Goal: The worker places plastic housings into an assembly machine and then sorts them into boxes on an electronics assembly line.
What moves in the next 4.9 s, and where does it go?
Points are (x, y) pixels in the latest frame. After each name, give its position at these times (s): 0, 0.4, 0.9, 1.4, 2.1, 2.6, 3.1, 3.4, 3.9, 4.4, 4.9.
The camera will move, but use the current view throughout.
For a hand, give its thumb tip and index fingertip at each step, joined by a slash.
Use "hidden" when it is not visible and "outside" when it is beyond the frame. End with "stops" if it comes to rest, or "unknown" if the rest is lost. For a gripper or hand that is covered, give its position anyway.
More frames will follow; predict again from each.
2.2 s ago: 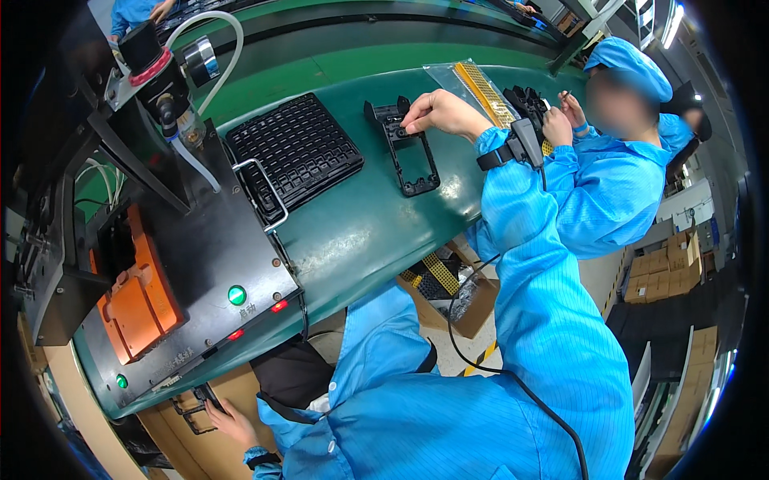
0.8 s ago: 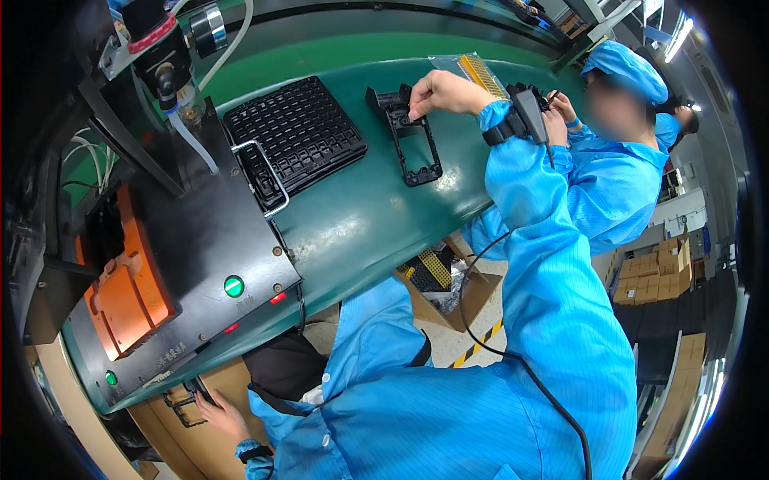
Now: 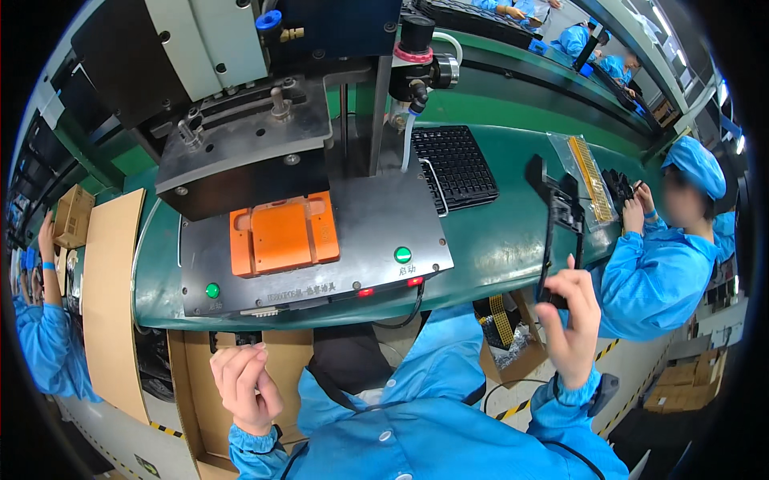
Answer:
black plastic housing: (561, 234) (329, 293) (278, 227) (283, 246) (283, 246) (283, 246) (283, 246) (283, 246) (283, 246) (283, 246) (272, 235)
left hand: (257, 367)/(261, 354) (264, 393)/(263, 377) (224, 385)/(235, 331) (255, 261)/(254, 230) (233, 312)/(218, 275) (219, 320)/(205, 282) (215, 324)/(200, 287) (221, 321)/(204, 286) (232, 337)/(232, 311) (259, 306)/(253, 273) (283, 279)/(286, 245)
right hand: (535, 309)/(546, 285) (336, 412)/(327, 382) (266, 281)/(267, 256) (288, 311)/(284, 249) (440, 204)/(434, 188) (431, 131)/(426, 127) (441, 139)/(436, 136) (437, 140)/(435, 139) (528, 193)/(525, 188) (551, 214)/(549, 211) (556, 210)/(554, 207)

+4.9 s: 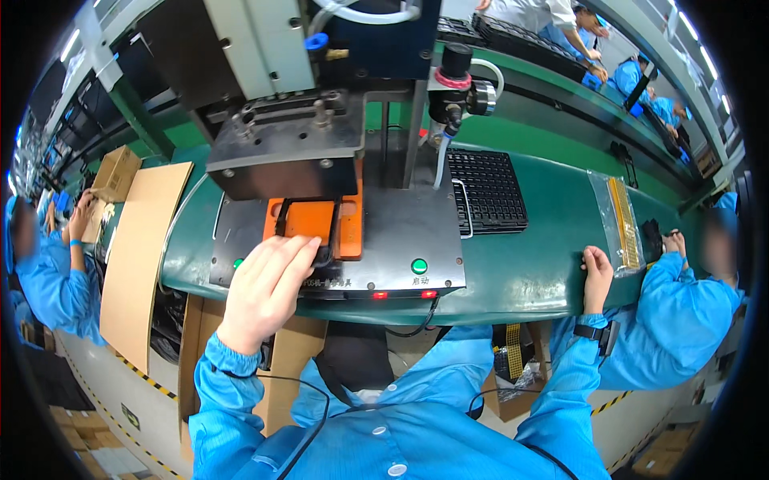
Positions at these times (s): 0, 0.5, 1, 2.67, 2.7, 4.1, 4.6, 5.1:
black plastic housing: (305, 228) (251, 353) (246, 380) hidden hidden hidden hidden hidden
left hand: (309, 270)/(317, 239) (272, 407)/(271, 414) (218, 369)/(222, 368) (407, 361)/(405, 355) (410, 361)/(409, 355) stops
right hand: (587, 251)/(585, 248) (588, 248)/(586, 245) (593, 246)/(592, 242) (578, 222)/(576, 222) (579, 223)/(578, 223) (583, 224)/(584, 224) stops

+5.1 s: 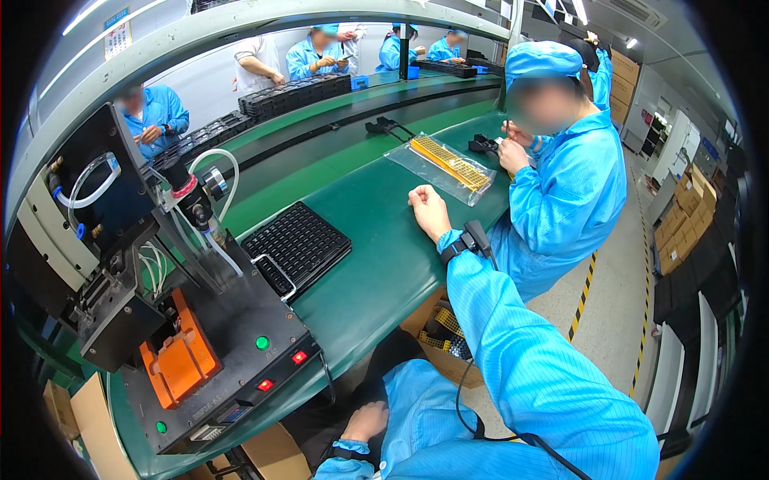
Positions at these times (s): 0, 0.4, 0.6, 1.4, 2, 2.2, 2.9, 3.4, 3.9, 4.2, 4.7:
black plastic housing: (388, 128) (388, 128) (388, 128) (388, 128) (388, 128) (388, 128) (388, 128) (388, 128) (352, 131) (320, 132) (328, 178)
right hand: (411, 192)/(413, 195) (409, 195)/(412, 197) (408, 198)/(409, 199) (409, 197)/(410, 199) (408, 199)/(411, 200) (409, 198)/(411, 199) (409, 198)/(411, 199) (405, 200)/(406, 201) (376, 158)/(376, 157) (336, 165)/(334, 164) (375, 212)/(372, 211)

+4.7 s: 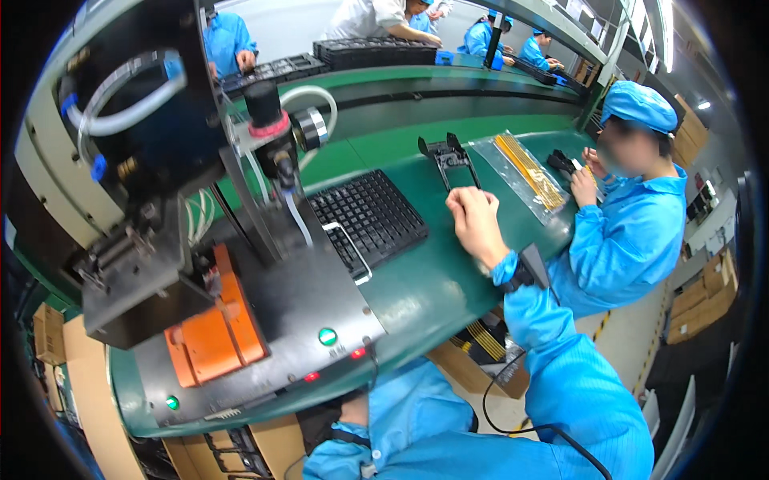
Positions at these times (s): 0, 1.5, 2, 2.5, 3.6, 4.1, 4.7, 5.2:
black plastic housing: (453, 168) (461, 233) (461, 233) (461, 233) (461, 233) (482, 292) (206, 397) (199, 349)
left hand: (376, 400)/(370, 399) (381, 402)/(376, 401) (383, 403)/(377, 399) (383, 403)/(377, 402) (382, 402)/(376, 401) (382, 400)/(381, 400) (336, 469)/(329, 451) (191, 424)/(185, 408)
right hand: (451, 202)/(448, 200) (467, 208)/(466, 204) (468, 209)/(466, 204) (467, 207)/(465, 202) (469, 243)/(464, 222) (476, 353)/(484, 330) (237, 449)/(229, 426) (220, 407)/(205, 378)

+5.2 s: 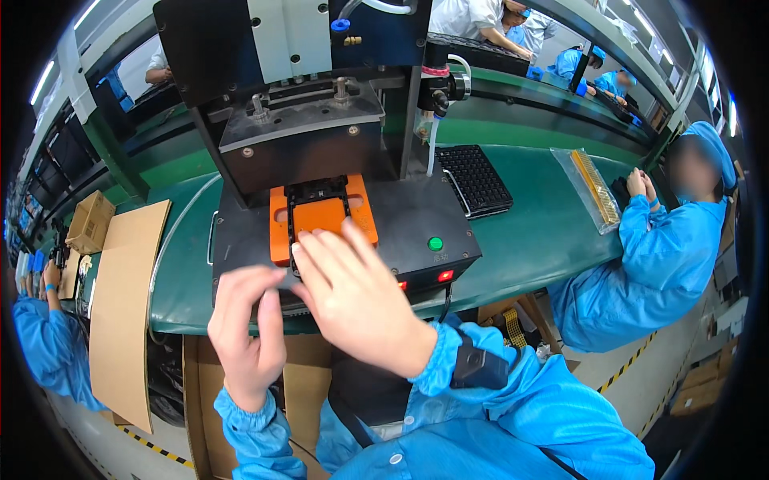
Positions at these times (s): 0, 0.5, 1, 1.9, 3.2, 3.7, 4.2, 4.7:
black plastic housing: (320, 218) (326, 236) (326, 236) (326, 236) (326, 236) (308, 231) (232, 462) (273, 456)
left hand: (268, 295)/(273, 272) (293, 255)/(284, 214) (254, 306)/(238, 267) (253, 308)/(238, 271) (336, 288)/(331, 245) (336, 290)/(340, 266) (205, 447)/(205, 450) (261, 446)/(241, 442)
right hand: (303, 289)/(304, 254) (331, 276)/(347, 212) (400, 292)/(415, 244) (410, 288)/(415, 250) (519, 245)/(512, 235) (501, 257)/(497, 248) (514, 240)/(513, 237) (508, 247)/(507, 242)

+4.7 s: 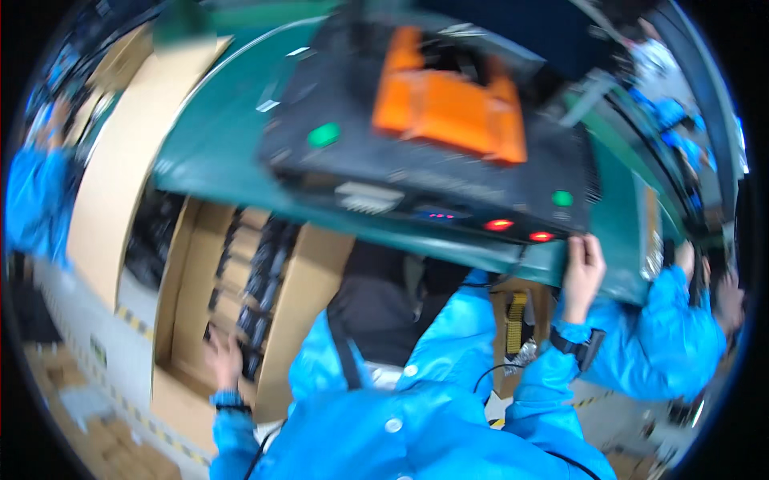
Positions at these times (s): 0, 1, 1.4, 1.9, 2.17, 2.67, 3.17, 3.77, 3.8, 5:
black plastic housing: hidden (671, 244) (671, 244) (671, 244) (671, 244) (671, 244) (671, 244) (606, 212) (605, 209) (613, 214)
left hand: (227, 338)/(207, 326) (375, 280)/(372, 258) (364, 274)/(358, 257) (336, 281)/(327, 273) (335, 279)/(329, 271) (364, 265)/(360, 249) (364, 269)/(362, 255) stops
right hand: (576, 237)/(575, 230) (565, 240)/(565, 232) (615, 226)/(615, 219) (634, 198)/(644, 193) (624, 199)/(628, 193) (607, 196)/(610, 187) (604, 257)/(619, 257) (602, 243)/(609, 234) (603, 237)/(610, 228) (608, 143)/(605, 139)

